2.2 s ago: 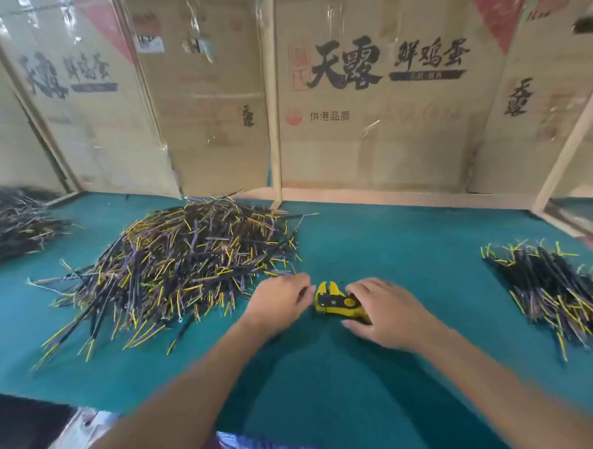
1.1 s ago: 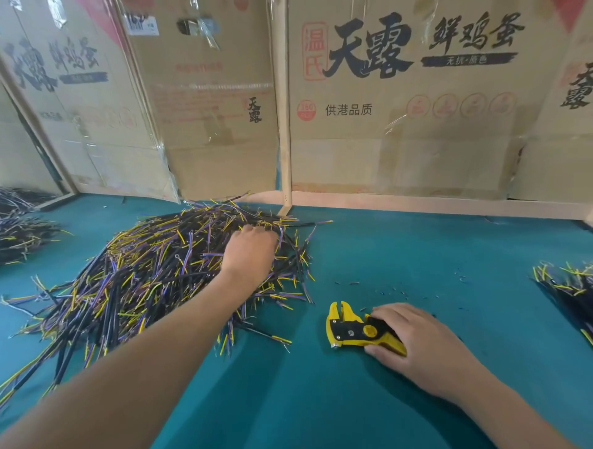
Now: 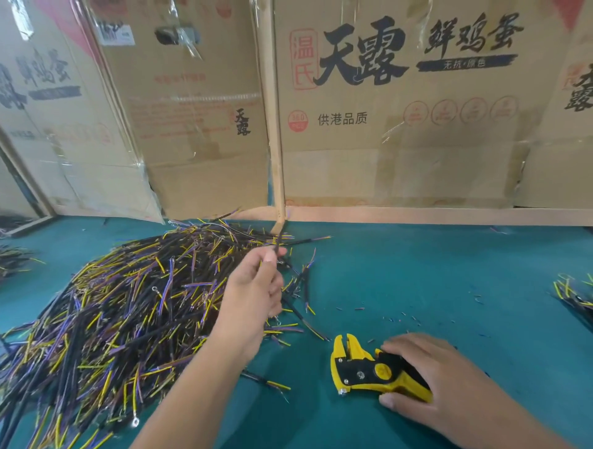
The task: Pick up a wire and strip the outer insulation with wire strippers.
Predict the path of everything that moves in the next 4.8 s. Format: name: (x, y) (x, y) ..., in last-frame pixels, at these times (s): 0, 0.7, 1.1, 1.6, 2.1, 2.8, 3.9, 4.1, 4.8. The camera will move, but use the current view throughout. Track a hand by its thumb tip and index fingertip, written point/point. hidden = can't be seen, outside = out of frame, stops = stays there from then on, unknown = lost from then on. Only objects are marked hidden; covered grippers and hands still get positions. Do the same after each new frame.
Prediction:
yellow and black wire stripper: (382, 372) (382, 370) (463, 298) (456, 324) (465, 318) (408, 363) (441, 346) (436, 344) (439, 348)
short black cable with colored cores: (281, 278) (314, 294) (318, 294) (330, 310) (329, 306) (337, 299) (381, 341) (382, 340) (379, 334)
left hand: (271, 256)/(282, 259) (313, 276)/(331, 286) (323, 276)/(337, 283) (359, 297)/(367, 305) (342, 291)/(346, 298) (339, 289)/(344, 301) (392, 332)/(387, 337) (391, 330)/(386, 335) (388, 324)/(383, 343)
right hand: (376, 397)/(368, 337) (370, 393)/(381, 374) (444, 322)/(429, 307) (422, 331)/(420, 343) (440, 308)/(426, 327) (413, 417)/(413, 368) (392, 338)/(392, 332) (390, 336)/(390, 336) (405, 343)/(396, 340)

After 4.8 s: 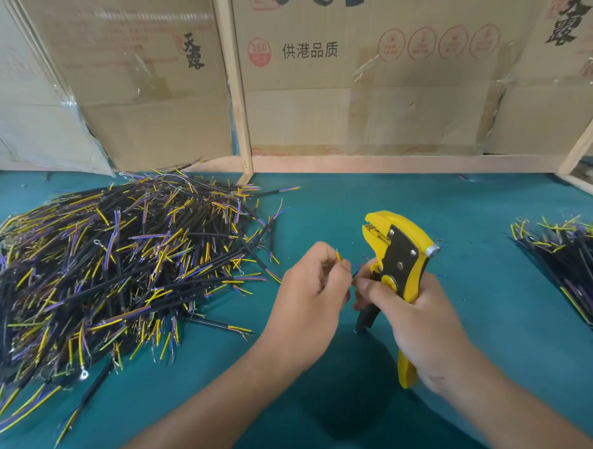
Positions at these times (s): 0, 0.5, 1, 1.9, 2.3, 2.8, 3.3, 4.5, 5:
yellow and black wire stripper: (394, 284) (401, 278) (403, 277) (410, 270) (396, 275) (380, 265) (395, 265) (406, 265) (398, 272)
short black cable with colored cores: (335, 274) (340, 281) (336, 286) (308, 292) (310, 285) (306, 245) (314, 253) (342, 273) (338, 267)
left hand: (345, 264)/(339, 283) (340, 269)/(359, 267) (357, 286)/(348, 269) (302, 239)/(313, 247) (295, 230)/(311, 238) (325, 235)/(308, 229) (324, 243)/(324, 238) (352, 262)/(363, 246) (354, 255)/(341, 267)
right hand: (361, 281)/(353, 280) (365, 274)/(360, 278) (363, 272)/(363, 280) (372, 265)/(373, 274) (359, 289)/(356, 290) (354, 282)/(341, 267) (370, 286)/(352, 278) (372, 271)/(364, 281) (354, 275)/(352, 289)

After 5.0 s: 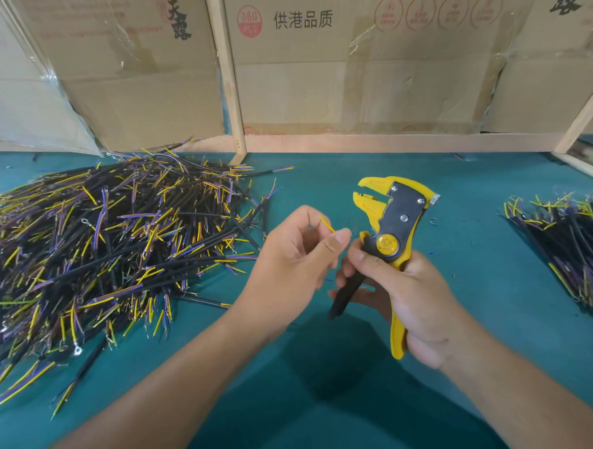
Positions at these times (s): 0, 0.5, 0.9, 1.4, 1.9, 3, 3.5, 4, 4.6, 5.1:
yellow and black wire stripper: (388, 247) (389, 247) (386, 249) (373, 259) (365, 272) (368, 276) (375, 276) (374, 276) (381, 271) (376, 268)
short black cable with colored cores: (328, 243) (331, 245) (318, 240) (297, 234) (293, 229) (303, 233) (310, 231) (305, 231) (304, 240) (299, 242)
left hand: (345, 231)/(332, 243) (339, 230)/(344, 247) (323, 225)/(323, 237) (303, 231)/(302, 231) (301, 225)/(298, 229) (303, 226)/(303, 232) (316, 210)/(318, 231) (304, 208)/(305, 227) (300, 220)/(307, 219) (289, 236)/(306, 223)
right hand: (344, 252)/(342, 265) (352, 252)/(347, 264) (347, 252)/(343, 264) (350, 285)/(339, 283) (337, 303)/(330, 303) (330, 299)/(340, 310) (333, 290)/(353, 312) (336, 290)/(349, 317) (343, 281)/(366, 312) (346, 275)/(369, 310)

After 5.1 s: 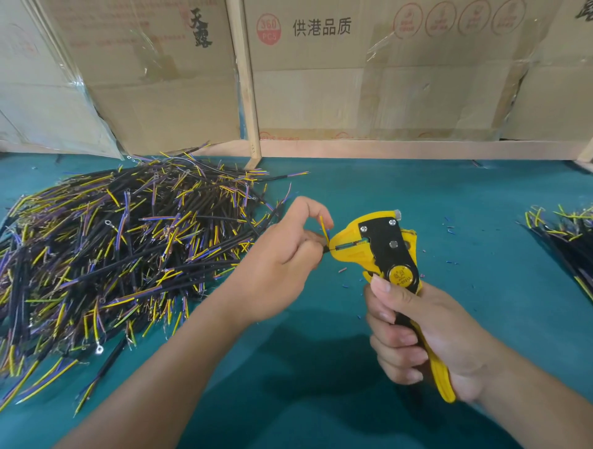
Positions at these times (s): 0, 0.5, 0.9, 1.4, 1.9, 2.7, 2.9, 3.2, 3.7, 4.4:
yellow and black wire stripper: (400, 278) (443, 254) (415, 265) (404, 272) (415, 264) (410, 267) (414, 265) (411, 267) (409, 267) (416, 264)
short black cable with colored cores: (320, 249) (281, 233) (315, 244) (355, 273) (365, 272) (352, 279) (349, 277) (343, 271) (344, 270) (340, 281)
left hand: (309, 243)/(327, 230) (275, 225)/(284, 222) (319, 241)/(321, 241) (360, 270)/(359, 268) (376, 256)/(374, 272) (374, 293)/(375, 270) (380, 290)/(372, 272) (358, 275)/(362, 268) (379, 269)/(376, 275) (371, 255)/(378, 263)
right hand: (371, 285)/(391, 320) (404, 257)/(426, 286) (381, 275)/(381, 291) (369, 284)/(358, 287) (374, 275)/(367, 285) (367, 279)/(356, 282) (377, 278)/(355, 283) (369, 275)/(367, 281) (371, 280)/(362, 279) (372, 271)/(367, 272)

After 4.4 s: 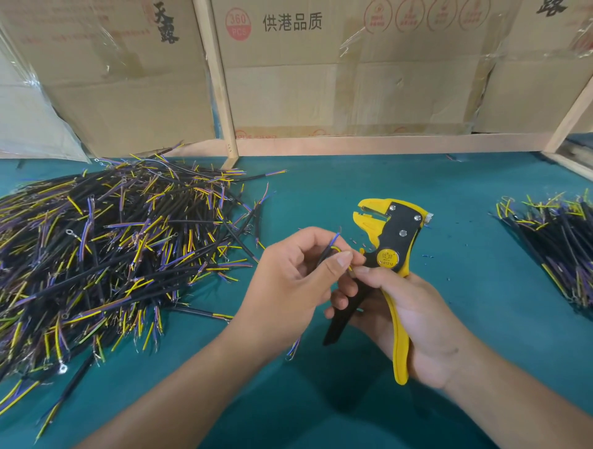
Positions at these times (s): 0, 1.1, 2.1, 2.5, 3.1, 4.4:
yellow and black wire stripper: (387, 262) (387, 255) (398, 254) (394, 259) (371, 276) (383, 277)
short black cable with colored cores: (313, 282) (318, 280) (318, 279) (291, 255) (301, 249) (302, 253)
left hand: (343, 255)/(351, 262) (344, 273)/(356, 245) (342, 269)/(356, 243) (309, 241)/(319, 212) (313, 244)/(318, 202) (317, 259)/(317, 196)
right hand: (345, 270)/(340, 272) (357, 265)/(364, 273) (361, 257)/(364, 273) (358, 274)/(362, 280) (345, 303)/(337, 306) (346, 288)/(377, 316)

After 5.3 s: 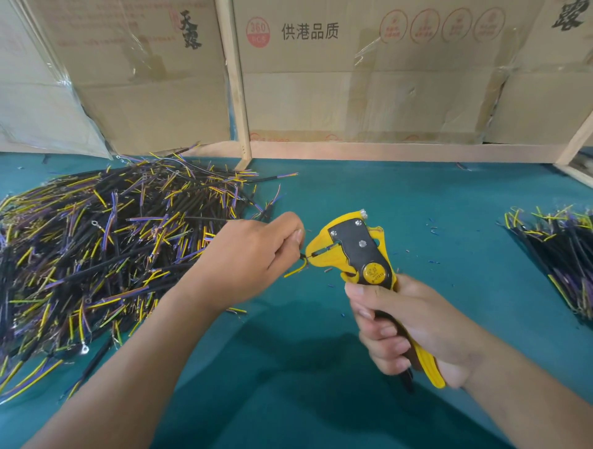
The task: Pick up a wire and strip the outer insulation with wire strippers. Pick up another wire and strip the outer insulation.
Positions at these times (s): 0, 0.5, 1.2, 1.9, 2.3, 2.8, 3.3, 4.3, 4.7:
yellow and black wire stripper: (374, 274) (388, 265) (388, 273) (391, 267) (406, 253) (384, 266) (389, 266) (394, 262) (402, 282)
short black cable with colored cores: (283, 255) (274, 246) (312, 276) (317, 275) (313, 266) (318, 270) (324, 276) (340, 323) (457, 246)
left hand: (303, 234)/(294, 246) (283, 224)/(281, 235) (322, 252)/(326, 266) (327, 262)/(329, 276) (336, 268)/(328, 280) (345, 266)/(329, 278) (348, 273)/(330, 281) (360, 264)/(358, 278) (459, 200)/(443, 218)
right hand: (343, 297)/(373, 319) (359, 280)/(351, 290) (354, 280)/(345, 287) (359, 273)/(354, 286) (371, 260)/(371, 267) (351, 272)/(342, 287) (350, 279)/(354, 286) (380, 241)/(358, 270) (373, 252)/(360, 269)

